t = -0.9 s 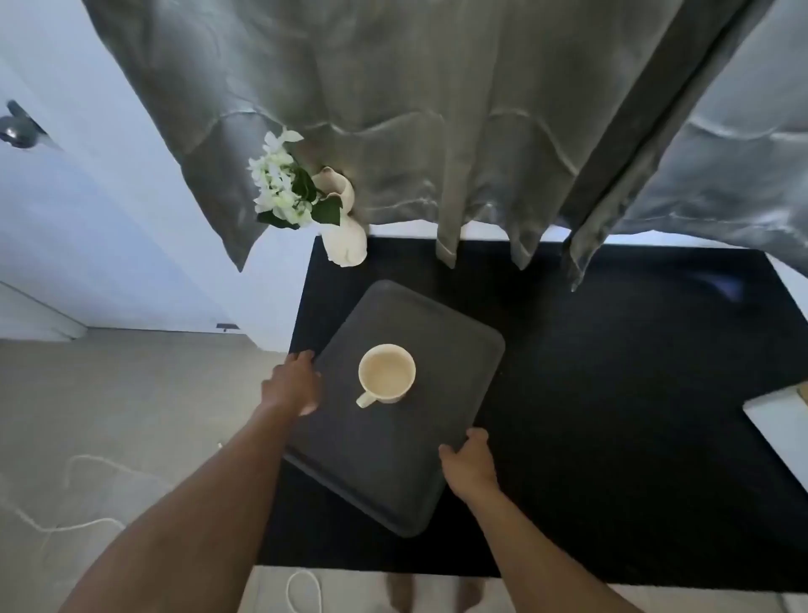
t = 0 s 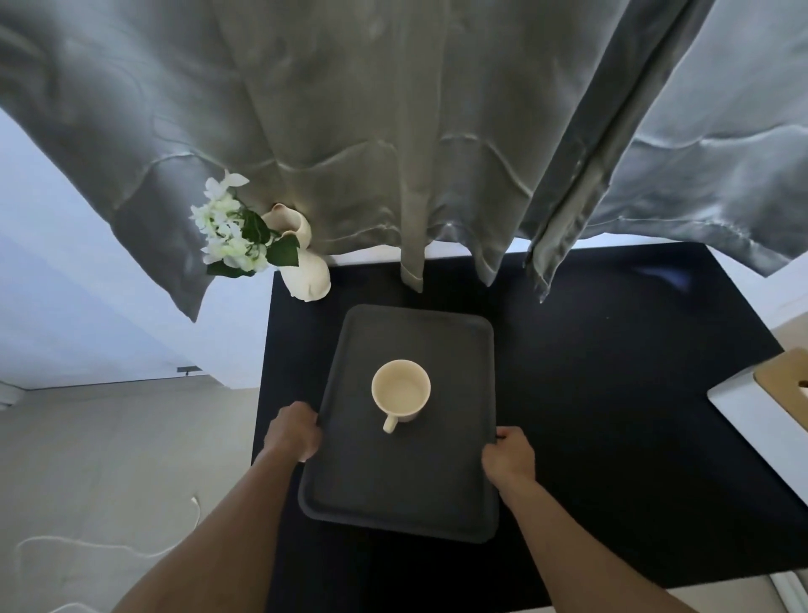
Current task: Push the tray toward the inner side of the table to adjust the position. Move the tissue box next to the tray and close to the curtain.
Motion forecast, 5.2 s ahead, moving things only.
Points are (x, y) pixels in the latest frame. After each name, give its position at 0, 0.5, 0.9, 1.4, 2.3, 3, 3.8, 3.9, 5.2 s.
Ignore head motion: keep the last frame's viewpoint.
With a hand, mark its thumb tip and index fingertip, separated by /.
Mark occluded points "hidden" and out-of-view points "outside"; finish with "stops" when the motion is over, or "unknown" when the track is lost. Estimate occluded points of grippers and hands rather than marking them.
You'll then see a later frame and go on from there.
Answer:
dark gray tray: (404, 421) (421, 375) (417, 354) (417, 343) stops
cream mug: (400, 391) (413, 351) (409, 334) (409, 324) stops
white tissue box with wooden lid: (773, 411) (773, 411) (773, 411) (773, 411) (773, 411) (773, 411) (750, 416) (741, 416) (592, 342)
left hand: (310, 431)/(314, 430) (337, 403)/(339, 402) (335, 383)/(338, 379) (343, 369)/(343, 377) (402, 329)/(402, 338) (577, 366)/(571, 366) (802, 383)/(771, 345) outside/(772, 343) (626, 330)/(601, 334)
right hand: (489, 447)/(497, 434) (500, 383)/(503, 368) (492, 354)/(490, 354) (489, 344)/(485, 347) (500, 340)/(492, 349) (681, 403)/(669, 417) outside outside (723, 333)/(720, 327)

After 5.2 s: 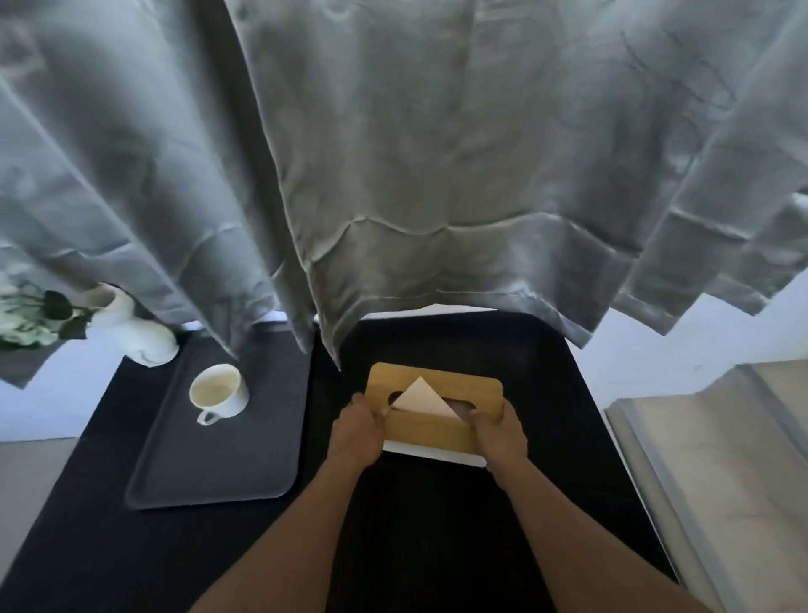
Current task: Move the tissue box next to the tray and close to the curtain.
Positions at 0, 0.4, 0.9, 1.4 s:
white tissue box with wooden lid: (432, 412) (415, 382) (415, 350) (421, 343)
left hand: (382, 405)/(369, 408) (359, 365)/(349, 370) (360, 328)/(347, 334) (366, 321)/(354, 325)
right hand: (475, 410)/(491, 402) (439, 358)/(464, 355) (432, 314)/(452, 313) (437, 309)/(451, 311)

